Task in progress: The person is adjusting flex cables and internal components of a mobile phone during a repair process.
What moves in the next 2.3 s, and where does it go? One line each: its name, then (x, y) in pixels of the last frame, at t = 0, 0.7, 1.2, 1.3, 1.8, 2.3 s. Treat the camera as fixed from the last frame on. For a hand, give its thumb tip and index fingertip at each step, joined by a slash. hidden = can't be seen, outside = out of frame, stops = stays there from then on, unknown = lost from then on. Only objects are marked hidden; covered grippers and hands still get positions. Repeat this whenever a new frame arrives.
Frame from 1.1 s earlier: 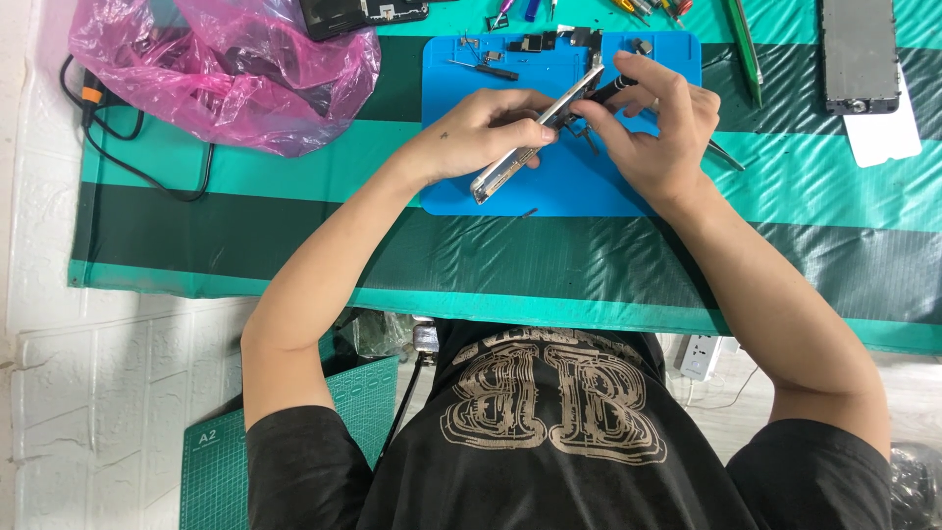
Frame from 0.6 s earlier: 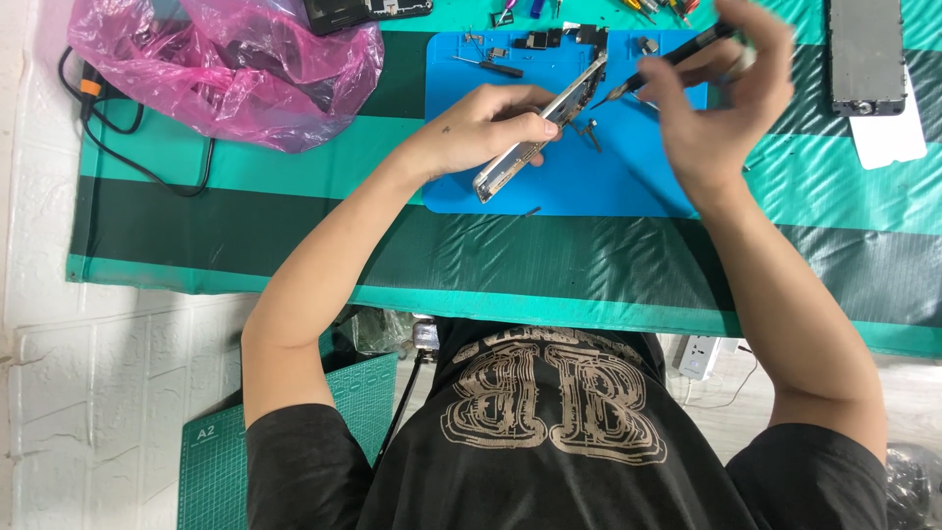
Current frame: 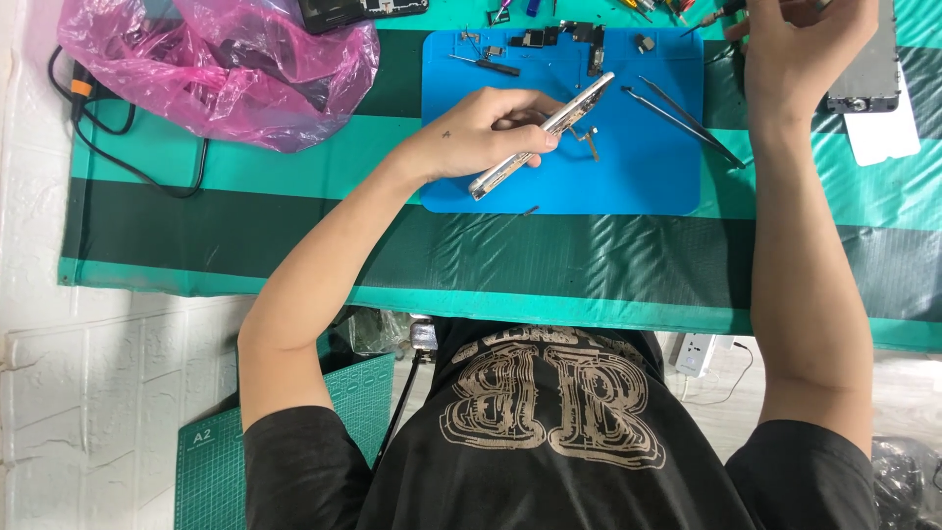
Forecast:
black precision screwdriver: (724, 12) (716, 19) (730, 68) (725, 68) (717, 71) (710, 73)
right hand: outside (703, 3)/outside (718, 67)/(705, 42) (718, 70)/(696, 51) (711, 69)/(679, 44) (726, 84)/(691, 37)

